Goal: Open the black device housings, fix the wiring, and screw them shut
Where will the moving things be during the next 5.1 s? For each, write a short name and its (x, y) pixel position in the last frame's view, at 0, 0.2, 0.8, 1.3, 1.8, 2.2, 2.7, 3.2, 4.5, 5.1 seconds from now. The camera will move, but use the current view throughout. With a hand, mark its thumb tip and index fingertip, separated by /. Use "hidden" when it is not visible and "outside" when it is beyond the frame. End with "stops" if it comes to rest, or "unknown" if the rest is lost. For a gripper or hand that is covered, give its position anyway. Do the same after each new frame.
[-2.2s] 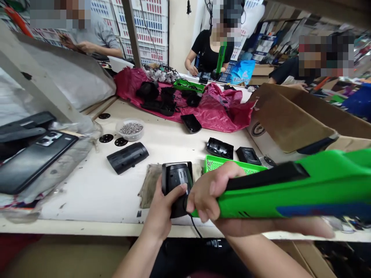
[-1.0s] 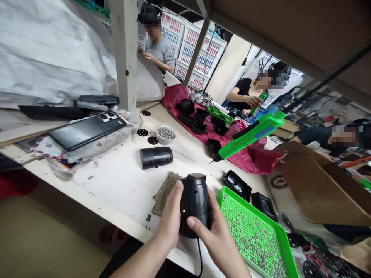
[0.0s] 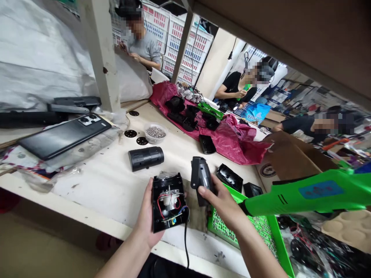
black housing with motor and wiring: (169, 202) (168, 201) (171, 198) (177, 195) (178, 193) (175, 195) (178, 197) (180, 199) (179, 196) (180, 194)
black housing cover with bracket: (201, 181) (195, 177) (192, 171) stops
left hand: (156, 178)/(176, 180) (156, 179)/(176, 181) (154, 178)/(175, 180) (170, 203)/(166, 188) (172, 214)/(175, 204) (179, 210)/(168, 184) (179, 215)/(167, 184) (176, 215)/(169, 187) (178, 207)/(170, 178) (182, 208)/(169, 178)
right hand: (198, 185)/(201, 171) (190, 185)/(199, 167) (187, 204)/(192, 197) (188, 221)/(186, 201) (191, 214)/(185, 206) (188, 191)/(188, 192) (190, 197)/(190, 202) (195, 200)/(192, 205) (191, 194)/(192, 196) (190, 191)/(194, 197)

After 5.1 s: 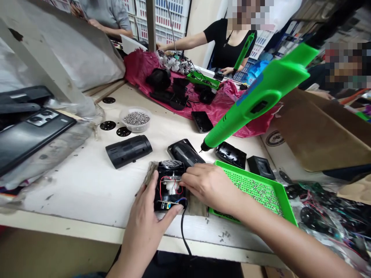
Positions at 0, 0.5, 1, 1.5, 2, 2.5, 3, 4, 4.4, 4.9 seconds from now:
left hand: (176, 200)/(156, 171) (176, 200)/(157, 170) (176, 199)/(155, 170) (176, 199)/(156, 169) (170, 205)/(154, 179) (168, 212)/(170, 201) (173, 214)/(174, 206) (175, 210)/(175, 205) (173, 211)/(174, 206) (171, 211)/(172, 207)
right hand: (181, 181)/(188, 186) (180, 183)/(184, 187) (179, 182)/(181, 186) (179, 184)/(180, 185) (186, 184)/(187, 183) (196, 215)/(186, 198) (191, 195)/(181, 186) (189, 202)/(184, 203) (187, 203)/(180, 203) (189, 210)/(181, 200)

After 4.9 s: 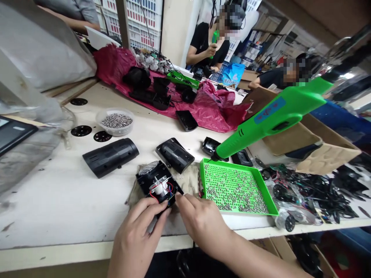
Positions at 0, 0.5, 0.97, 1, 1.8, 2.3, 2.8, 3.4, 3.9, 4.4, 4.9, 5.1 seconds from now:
right hand: (185, 207)/(175, 198) (185, 204)/(178, 199) (187, 202)/(181, 204) (188, 203)/(182, 205) (157, 194)/(158, 194) (162, 185)/(160, 187) (172, 176)/(174, 177) (170, 178)/(174, 181) (188, 176)/(183, 175) (185, 186)/(185, 190) (175, 176)/(175, 180) (174, 175)/(174, 179)

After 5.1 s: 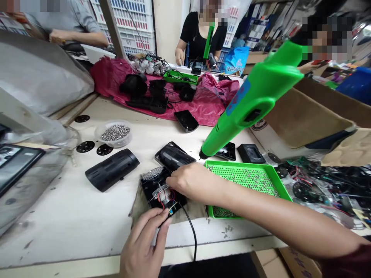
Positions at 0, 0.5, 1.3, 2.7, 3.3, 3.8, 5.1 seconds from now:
black housing with motor and wiring: (162, 193) (162, 193) (162, 196) (155, 210) (160, 208) (155, 213) (159, 208)
black housing cover with bracket: (174, 158) (174, 158) (174, 158) (174, 161) (173, 198) (168, 200) (163, 195)
left hand: (167, 222)/(168, 214) (167, 221)/(169, 213) (129, 217)/(134, 193) (133, 213)/(145, 189) (139, 206)/(154, 185) (136, 209)/(154, 187) (169, 198)/(161, 183)
right hand: (174, 184)/(175, 187) (175, 182)/(175, 186) (189, 199)/(186, 206) (181, 176)/(184, 152) (183, 229)/(189, 189) (176, 232)/(183, 192) (168, 231)/(180, 189)

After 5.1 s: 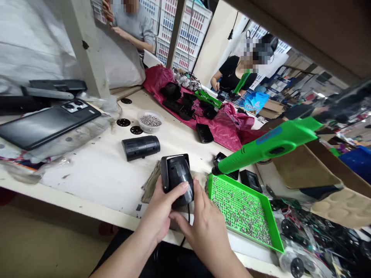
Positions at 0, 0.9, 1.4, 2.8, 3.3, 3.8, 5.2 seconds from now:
green electric screwdriver: (270, 145) (270, 145) (270, 145) (258, 157) (357, 202) (328, 191) (353, 207)
black housing with motor and wiring: (174, 187) (170, 185) (177, 198) hidden (178, 202) (177, 200) (186, 205)
black housing cover with bracket: (179, 179) (173, 177) (179, 192) hidden (181, 197) (180, 195) (191, 199)
left hand: (189, 180)/(177, 171) (177, 177)/(175, 172) (190, 204)/(176, 177) unknown
right hand: (177, 206)/(195, 179) (190, 203)/(190, 207) (210, 196)/(207, 177) (267, 163)/(244, 146) (359, 215)/(306, 165) (306, 196)/(269, 159) (322, 217)/(258, 150)

